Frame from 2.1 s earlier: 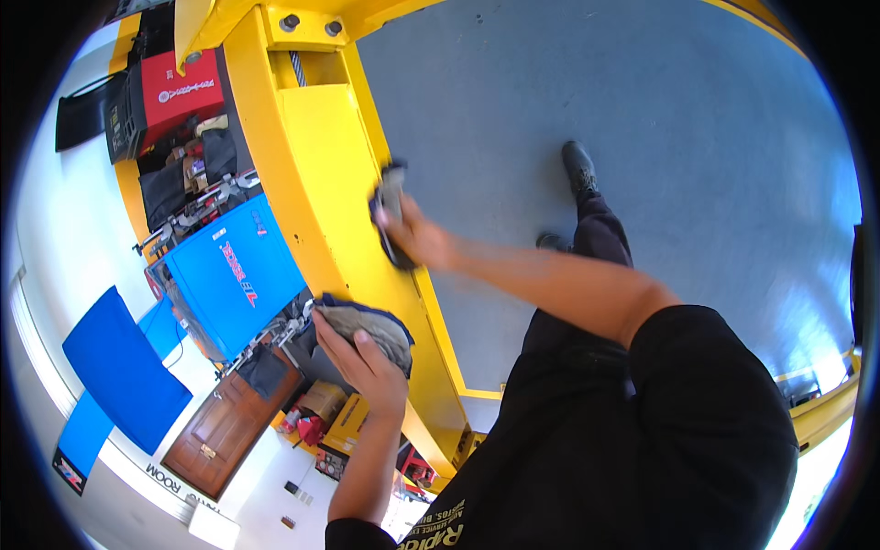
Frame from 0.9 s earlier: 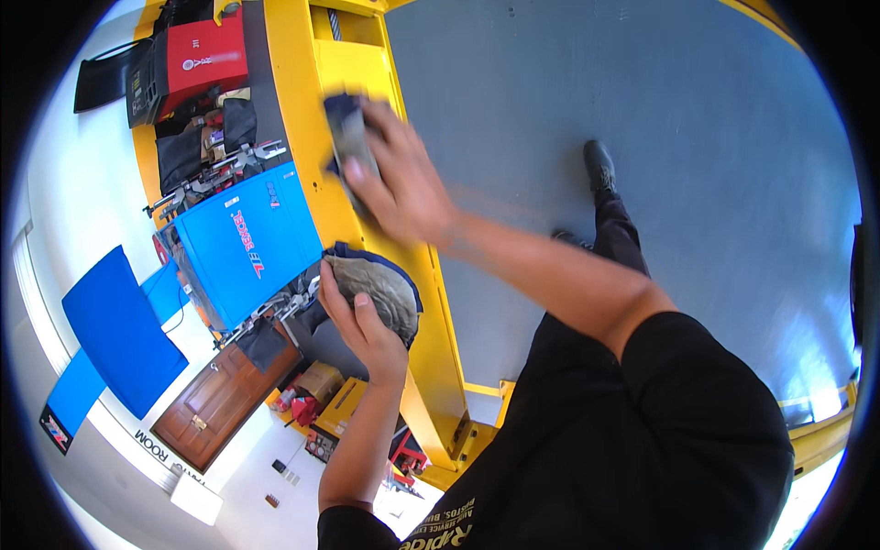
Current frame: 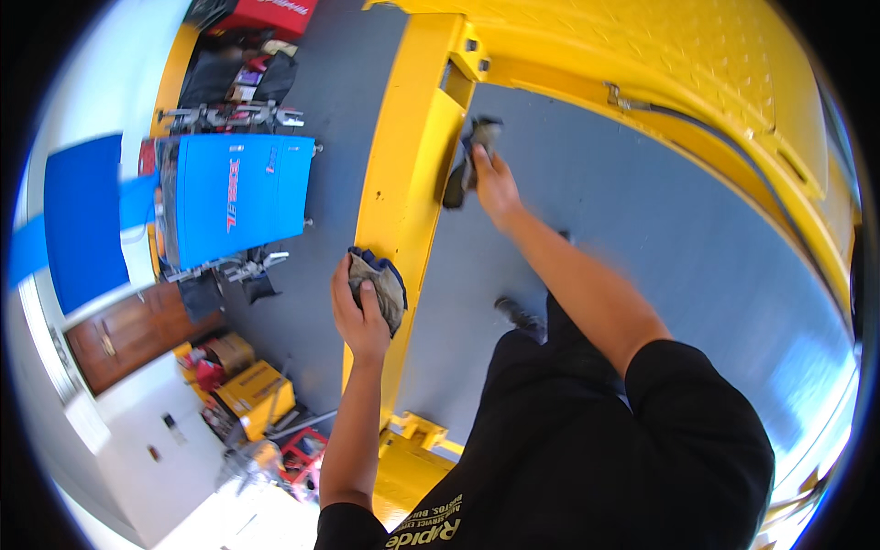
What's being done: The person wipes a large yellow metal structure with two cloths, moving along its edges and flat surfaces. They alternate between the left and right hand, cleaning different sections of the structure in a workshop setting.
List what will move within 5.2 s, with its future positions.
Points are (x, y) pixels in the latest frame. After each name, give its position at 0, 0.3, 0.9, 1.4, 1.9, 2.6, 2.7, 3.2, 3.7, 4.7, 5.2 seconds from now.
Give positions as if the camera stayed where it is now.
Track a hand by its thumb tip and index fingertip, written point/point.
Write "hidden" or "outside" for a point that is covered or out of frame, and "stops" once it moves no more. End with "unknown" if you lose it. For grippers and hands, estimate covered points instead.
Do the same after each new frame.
green-grey cloth with blue edging: (378, 287) (380, 311) (482, 404) (551, 285) (477, 249) (379, 179) (401, 208) (405, 223) (403, 217) (399, 223) (399, 214)
green-grey cloth with black edging: (472, 161) (498, 275) (518, 319) (565, 306) (495, 258) (495, 297) (453, 314) (429, 244) (415, 285) (394, 349) (428, 245)
left hand: (363, 283)/(346, 257) (361, 318)/(348, 285) (442, 396)/(445, 373) (513, 291)/(526, 261) (491, 275)/(475, 270) (479, 308)/(483, 305) (464, 303)/(458, 305) (445, 216)/(420, 246) (381, 396)/(385, 398) (394, 352)/(400, 367) (427, 251)/(434, 256)
right hand: (475, 145)/(465, 155) (505, 249)/(497, 257) (526, 281)/(496, 306) (535, 291)/(492, 267) (449, 210)/(437, 201) (380, 179)/(361, 169) (404, 209)/(375, 198) (402, 225)/(362, 226) (404, 218)/(360, 225) (397, 225)/(359, 234) (389, 217)/(360, 223)

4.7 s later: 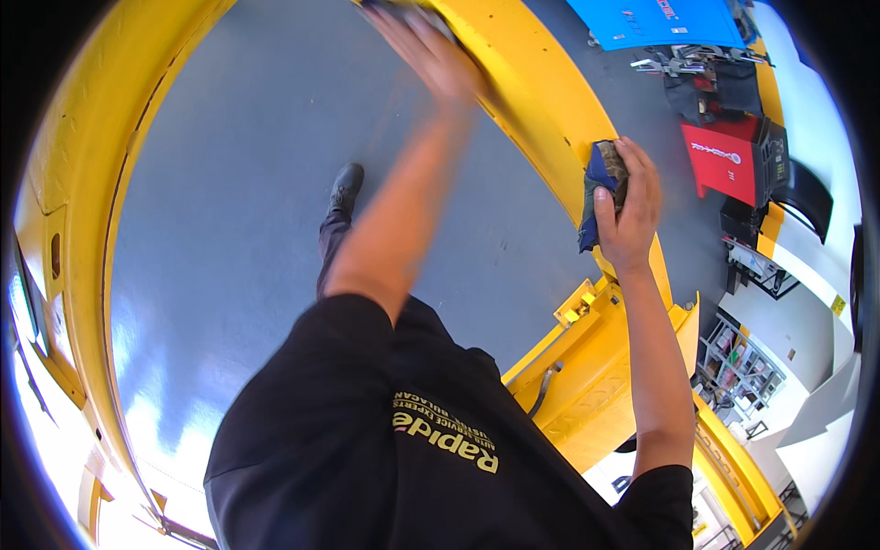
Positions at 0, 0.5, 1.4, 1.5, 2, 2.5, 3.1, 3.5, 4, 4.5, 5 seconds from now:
green-grey cloth with blue edging: (602, 190) (608, 198) (599, 191) (599, 189) (603, 191) (600, 191) (593, 178) (603, 202) (507, 313) (461, 371) (491, 387)
green-grey cloth with black edging: (419, 19) (514, 134) (559, 203) (586, 255) (394, 21) (391, 9) (517, 141) (556, 197) (378, 118) (536, 160) (502, 251)
left hand: (423, 21)/(377, 8) (517, 136)/(489, 122) (557, 201)/(552, 195) (574, 235)/(574, 233) (398, 10)/(369, 17) (426, 15)/(384, 2) (540, 155)/(506, 123) (543, 179)/(555, 172) (357, 81)/(387, 79) (530, 129)/(536, 130) (502, 224)/(514, 231)
right hand: (602, 188)/(621, 145) (615, 192)/(625, 153) (606, 180)/(622, 147) (605, 182)/(621, 147) (610, 184)/(623, 150) (608, 185)/(619, 152) (596, 162)/(616, 143) (628, 186)/(631, 184) (535, 291)/(519, 268) (496, 367)/(478, 330) (533, 403)/(524, 359)

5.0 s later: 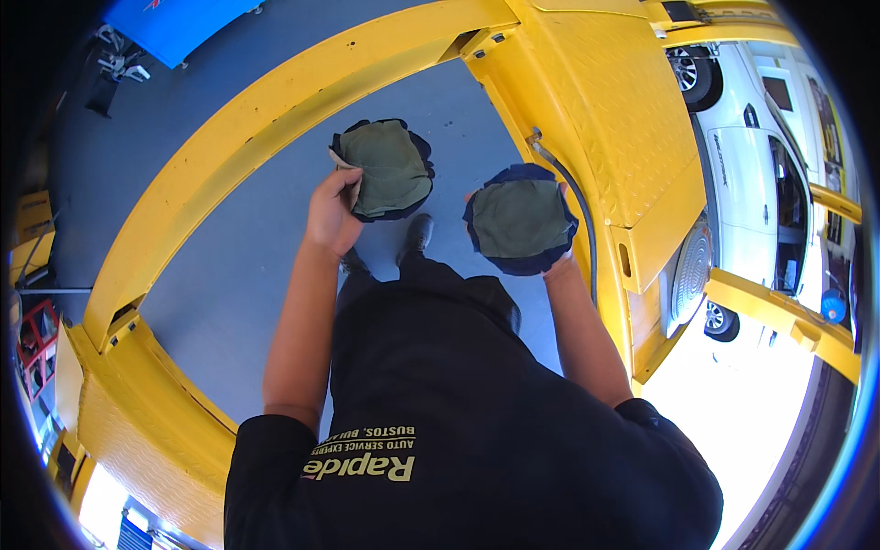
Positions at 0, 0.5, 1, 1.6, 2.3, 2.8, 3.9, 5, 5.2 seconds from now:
green-grey cloth with blue edging: (520, 219) (546, 166) (588, 98) (575, 92) (563, 86) (560, 81) stops
green-grey cloth with black edging: (384, 169) (396, 157) (479, 68) (462, 75) (461, 72) (434, 82) (449, 61) (440, 47) (436, 63)
left hand: (353, 169)/(371, 152) (379, 152)/(383, 144) (497, 88)/(475, 60) (485, 102)/(476, 81) (465, 81)/(463, 63) (436, 82)/(439, 71) (455, 57)/(449, 53) (435, 76)/(451, 40) (429, 86)/(445, 49)
right hand: (561, 183)/(505, 175) (558, 138)/(525, 129) (577, 84)/(596, 73) (567, 82)/(582, 69) (560, 79)/(573, 65) (557, 77)/(571, 63) (555, 79)/(567, 65) (561, 73)/(572, 63) (562, 72)/(574, 62)

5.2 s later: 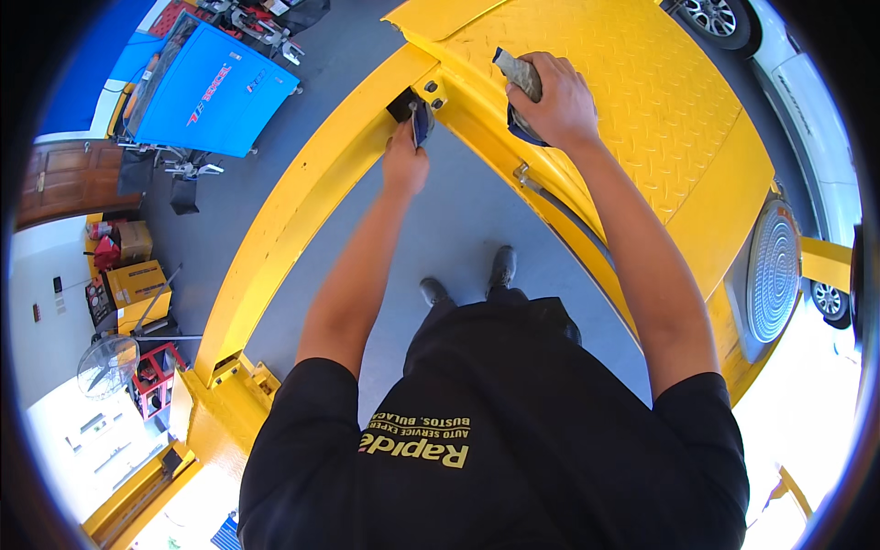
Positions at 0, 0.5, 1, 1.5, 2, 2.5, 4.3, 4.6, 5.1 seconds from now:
green-grey cloth with blue edging: (521, 91) (524, 89) (552, 77) (344, 270) (289, 352) (294, 358) (343, 416) (407, 468) (453, 524)
green-grey cloth with black edging: (419, 121) (446, 117) (399, 344) (386, 379) (414, 439) (422, 435) (530, 451) (546, 450) (513, 456)
left hand: (423, 145)/(421, 105) (441, 139)/(450, 111) (396, 346)/(389, 338) (376, 391)/(381, 382) (415, 450)/(418, 444) (430, 449)/(436, 443) (538, 457)/(536, 450) (555, 456)/(551, 451) (515, 468)/(513, 462)
right hand: (514, 86)/(525, 66) (514, 84)/(526, 64) (532, 69)/(542, 44) (315, 273)/(318, 261) (261, 346)/(276, 354) (276, 360)/(276, 343) (331, 423)/(332, 412) (401, 477)/(402, 463) (441, 532)/(454, 529)

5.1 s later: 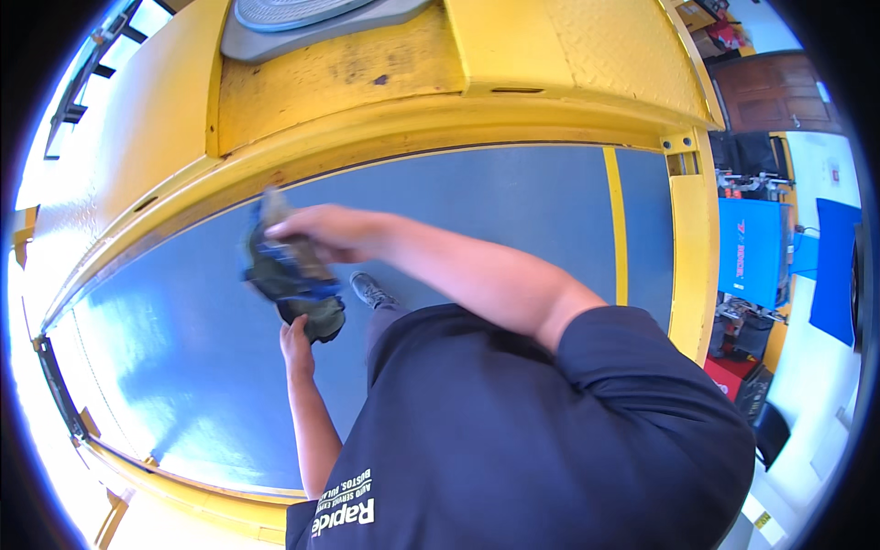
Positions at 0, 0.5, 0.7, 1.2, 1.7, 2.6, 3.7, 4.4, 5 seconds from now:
green-grey cloth with blue edging: (286, 257) (526, 179) (529, 200) (543, 201) (616, 108) (497, 96) (661, 102) (494, 120) (289, 153)
green-grey cloth with black edging: (318, 316) (392, 239) (376, 244) (347, 260) (351, 276) (312, 267) (299, 302) (323, 322) (301, 241)
left hand: (301, 316)/(303, 308) (376, 245)/(370, 243) (361, 248)/(355, 248) (334, 264)/(328, 259) (337, 282)/(333, 279) (297, 273)/(296, 269) (283, 313)/(285, 307) (313, 334)/(315, 329) (280, 271)/(280, 248)
right hand: (274, 230)/(267, 244) (576, 167)/(535, 155) (564, 193)/(535, 178) (575, 191)/(558, 185) (642, 110)/(634, 103) (518, 97)/(517, 101) (658, 95)/(664, 107) (499, 123)/(498, 126) (298, 142)/(301, 153)

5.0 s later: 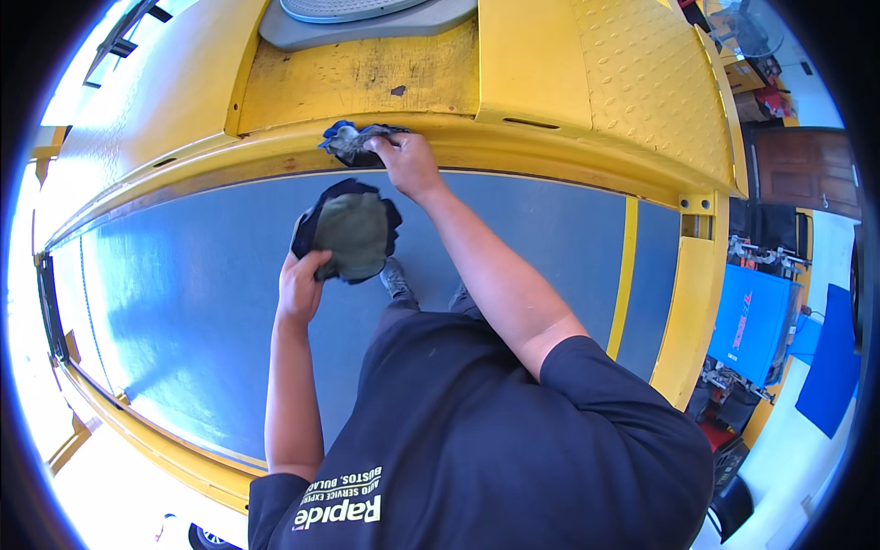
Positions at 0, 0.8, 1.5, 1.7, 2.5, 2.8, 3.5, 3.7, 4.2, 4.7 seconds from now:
green-grey cloth with blue edging: (357, 143) (577, 138) (525, 117) (520, 113) (527, 111) (531, 110) (529, 107) (570, 82) outside (484, 21)
green-grey cloth with black edging: (349, 232) (497, 144) (281, 118) (373, 114) (290, 123) (410, 131) (245, 149) (260, 150) (292, 142) (285, 140)
left hand: (322, 256)/(326, 233) (524, 137)/(522, 142) (262, 115)/(250, 155) (342, 116)/(318, 155) (283, 120)/(259, 150) (421, 123)/(378, 148) (245, 137)/(234, 163) (255, 140)/(250, 155) (299, 115)/(283, 156) (287, 118)/(280, 152)
right hand: (370, 135)/(368, 146) (588, 130)/(591, 106) (517, 113)/(516, 73) (518, 127)/(510, 73) (527, 125)/(514, 75) (528, 123)/(524, 65) (524, 121)/(531, 80) (581, 57)/(554, 55) outside (483, 37)/(497, 35)

